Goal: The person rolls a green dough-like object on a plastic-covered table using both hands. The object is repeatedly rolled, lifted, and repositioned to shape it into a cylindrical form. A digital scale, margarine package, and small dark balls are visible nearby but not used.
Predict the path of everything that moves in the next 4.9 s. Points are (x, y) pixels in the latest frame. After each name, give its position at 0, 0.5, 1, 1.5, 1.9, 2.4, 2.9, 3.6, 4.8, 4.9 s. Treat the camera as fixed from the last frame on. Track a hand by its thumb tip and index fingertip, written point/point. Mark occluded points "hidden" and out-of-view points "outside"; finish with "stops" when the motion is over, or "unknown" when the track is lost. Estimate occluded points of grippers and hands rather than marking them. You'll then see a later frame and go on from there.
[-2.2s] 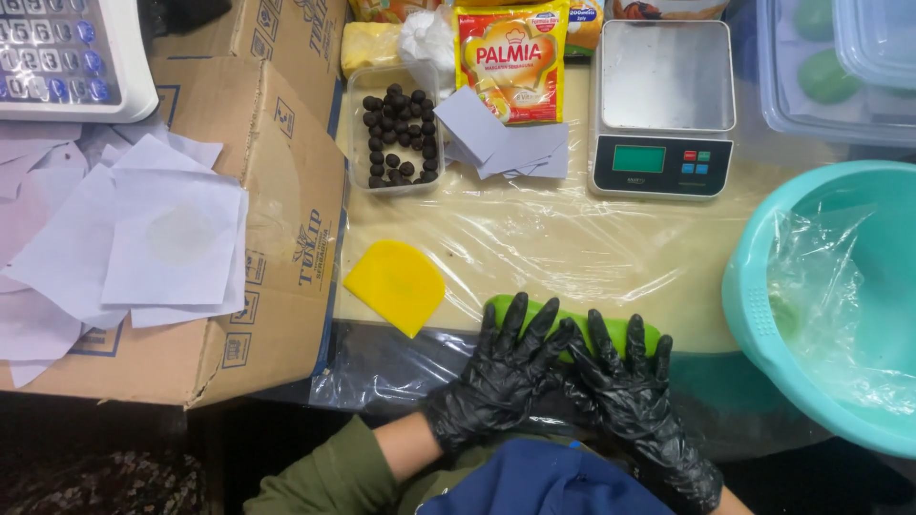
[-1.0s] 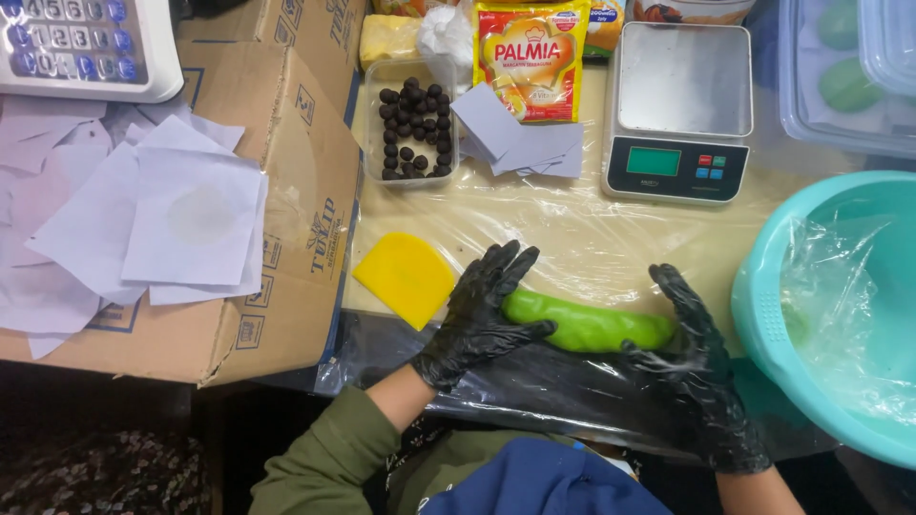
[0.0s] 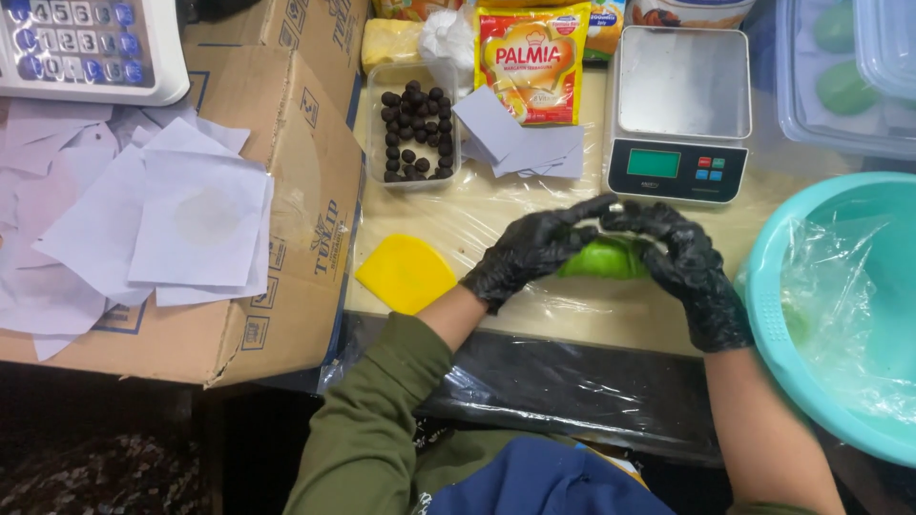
green dough: (604, 259) (589, 278) (587, 316) (587, 280) (587, 324) (591, 264) (596, 319) (607, 273) (594, 298) (599, 258)
left hand: (593, 242)/(606, 199) (585, 291)/(593, 239) (586, 351)/(583, 293) (592, 261)/(585, 207) (574, 383)/(582, 333) (588, 236)/(590, 188) (577, 294)/(581, 282) (585, 299)/(605, 243) (590, 323)/(598, 275) (598, 276)/(605, 225)
right hand: (634, 246)/(623, 223) (590, 294)/(592, 244) (585, 347)/(579, 299) (589, 244)/(586, 201) (574, 363)/(577, 318) (589, 225)/(592, 186) (614, 286)/(615, 276) (594, 298)/(607, 238) (581, 317)/(590, 254) (586, 266)/(595, 207)

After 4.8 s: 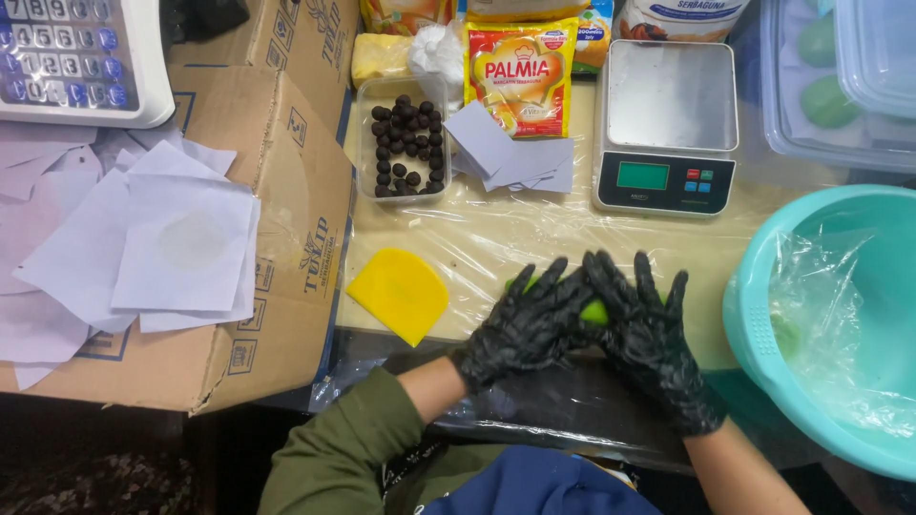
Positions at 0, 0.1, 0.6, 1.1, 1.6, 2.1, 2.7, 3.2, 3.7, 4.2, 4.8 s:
green dough: (594, 309) (598, 269) (590, 280) (586, 315) (613, 239) (587, 291) (586, 265) (589, 283) (582, 348) (587, 294) (579, 316)
left hand: (590, 334)/(598, 287) (597, 287)/(604, 235) (579, 304)/(578, 249) (577, 359)/(546, 263) (618, 256)/(628, 199) (577, 376)/(592, 331) (592, 318)/(589, 255) (588, 225)/(587, 178) (568, 402)/(579, 347) (595, 265)/(596, 213) (584, 340)/(588, 278)
right hand: (581, 328)/(589, 265) (585, 276)/(592, 218) (582, 293)/(570, 245) (584, 354)/(606, 267) (592, 252)/(622, 205) (583, 369)/(580, 325) (590, 307)/(586, 259) (598, 216)/(588, 183) (568, 390)/(568, 340) (587, 247)/(587, 203) (578, 328)/(577, 279)

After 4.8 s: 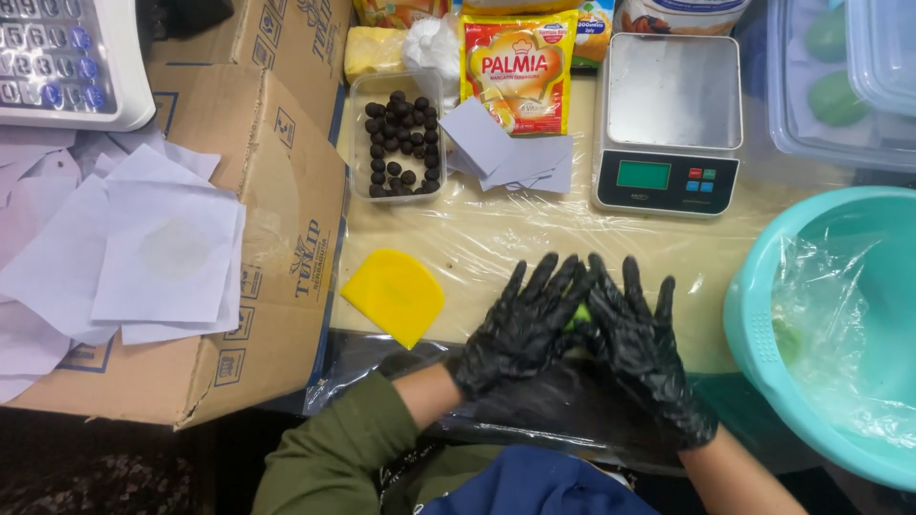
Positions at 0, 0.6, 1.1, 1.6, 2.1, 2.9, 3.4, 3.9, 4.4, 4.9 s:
green dough: (581, 315) (580, 298) (575, 350) (594, 245) (582, 266) (582, 259) (574, 300) (582, 252) (579, 303) (573, 288)
left hand: (587, 340)/(591, 277) (581, 278)/(579, 226) (563, 374)/(576, 308) (581, 249)/(588, 210) (578, 247)/(583, 199) (580, 244)/(581, 199) (564, 346)/(575, 300) (580, 263)/(577, 216) (542, 303)/(532, 252) (578, 216)/(575, 177)
right hand: (580, 326)/(579, 277) (582, 268)/(578, 223) (579, 351)/(574, 307) (575, 267)/(591, 215) (580, 228)/(575, 187) (577, 238)/(585, 189) (569, 356)/(572, 302) (576, 265)/(579, 217) (618, 306)/(630, 263) (585, 213)/(578, 175)

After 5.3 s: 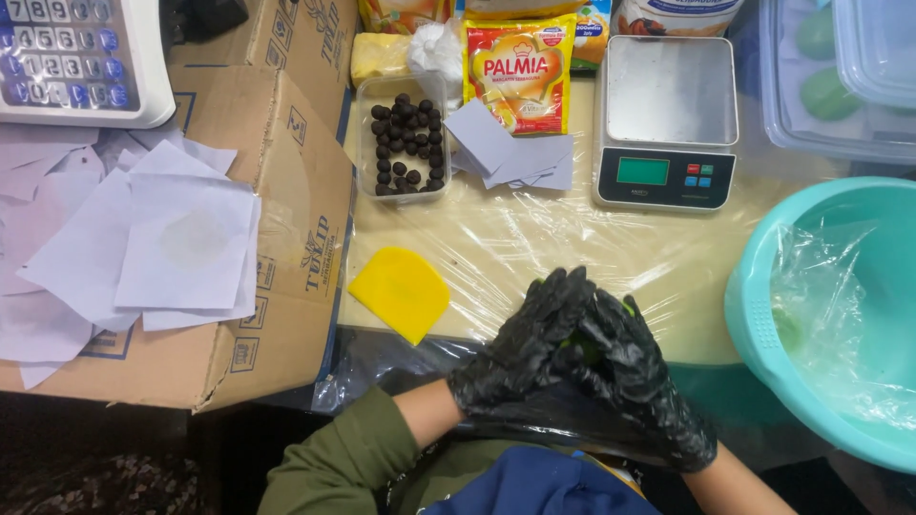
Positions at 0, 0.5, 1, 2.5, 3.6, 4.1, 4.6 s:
green dough: (584, 332) (579, 274) (560, 294) (577, 304) (599, 322) (601, 262) (598, 314)
left hand: (592, 357)/(594, 294) (562, 257)/(559, 220) (528, 235)/(533, 212) (539, 229)/(545, 211) (525, 229)/(540, 205) (533, 226)/(547, 212) (538, 234)/(551, 213)
right hand: (574, 347)/(578, 302) (552, 289)/(561, 248) (540, 324)/(535, 305) (564, 325)/(574, 267) (562, 372)/(554, 335) (550, 215)/(557, 173) (546, 356)/(541, 309)

